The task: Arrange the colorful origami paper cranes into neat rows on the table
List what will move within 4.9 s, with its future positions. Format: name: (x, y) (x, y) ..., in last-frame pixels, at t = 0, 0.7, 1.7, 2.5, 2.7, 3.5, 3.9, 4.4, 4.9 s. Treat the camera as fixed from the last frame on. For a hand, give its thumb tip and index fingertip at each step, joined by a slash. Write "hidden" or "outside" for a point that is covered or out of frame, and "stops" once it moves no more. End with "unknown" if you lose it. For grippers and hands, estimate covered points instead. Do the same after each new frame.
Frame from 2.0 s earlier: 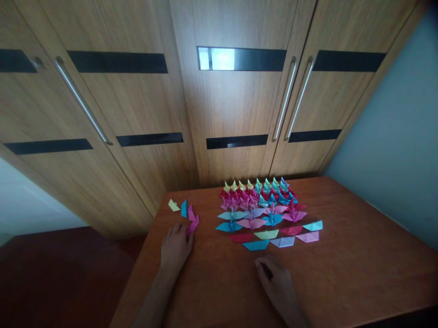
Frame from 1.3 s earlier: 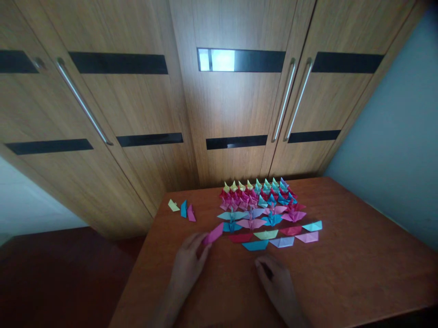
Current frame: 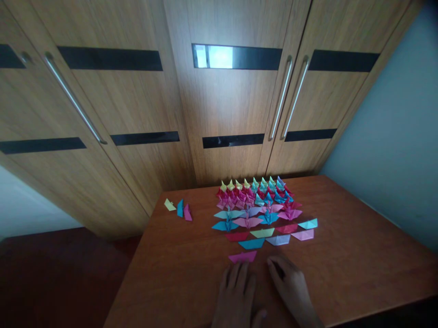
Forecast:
magenta origami boat: (188, 213) (188, 213) (189, 214) (194, 239) (190, 243) (234, 267) (244, 276) (275, 259) (272, 255)
left hand: (261, 314)/(256, 277) (260, 311)/(255, 276) (191, 218)/(189, 208) (196, 243)/(194, 231) (187, 247)/(190, 236) (235, 267)/(233, 265) (240, 274)/(242, 276) (217, 271)/(222, 271) (218, 271)/(223, 271)
right hand: (272, 262)/(267, 263) (272, 263)/(267, 264) (271, 263)/(268, 264) (271, 263)/(267, 264) (271, 263)/(267, 264) (242, 271)/(238, 267) (250, 271)/(248, 277) (281, 256)/(284, 248) (278, 252)/(286, 243)

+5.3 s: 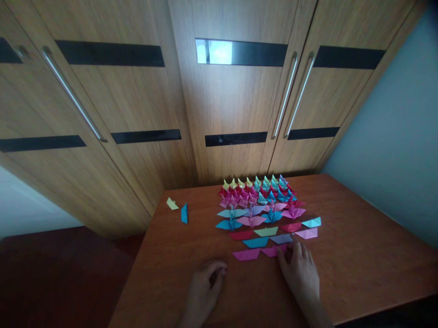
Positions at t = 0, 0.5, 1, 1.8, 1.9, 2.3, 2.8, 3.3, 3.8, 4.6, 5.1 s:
blue origami boat: (184, 214) (184, 214) (184, 214) (184, 214) (184, 214) (184, 214) (186, 212) (190, 217) (190, 228) (232, 258) (247, 278)
left hand: (222, 271)/(228, 272) (223, 271)/(228, 271) (223, 270)/(229, 272) (224, 271)/(229, 271) (224, 271)/(229, 271) (222, 268)/(228, 269) (182, 215)/(183, 208) (193, 224)/(191, 216) (189, 238)/(189, 226) (222, 258)/(221, 255) (240, 279)/(244, 275)
right hand: (282, 250)/(290, 238) (281, 249)/(290, 238) (282, 249)/(290, 238) (276, 254)/(280, 245) (276, 253)/(280, 244) (276, 255)/(279, 247) (264, 265)/(259, 270) (265, 264)/(261, 270) (264, 265)/(260, 273) (253, 266)/(249, 262) (252, 274)/(250, 274)

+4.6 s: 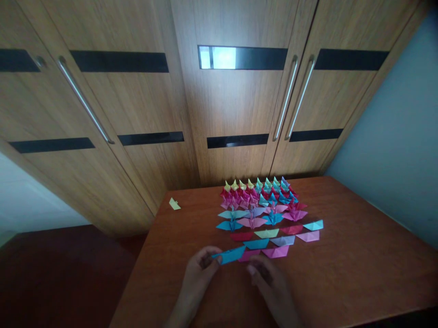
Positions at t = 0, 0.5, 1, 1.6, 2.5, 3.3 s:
blue origami boat: (229, 256) (245, 277) (314, 255) (303, 249) stops
left hand: (221, 258)/(221, 255) (239, 279)/(243, 276) (239, 278)/(243, 275) (239, 278)/(244, 276) (228, 266)/(233, 264) (182, 209)/(182, 205)
right hand: (252, 266)/(248, 263) (251, 275)/(250, 275) (319, 253)/(324, 260) (308, 246)/(313, 245) (284, 256)/(281, 252) (244, 275)/(238, 278)

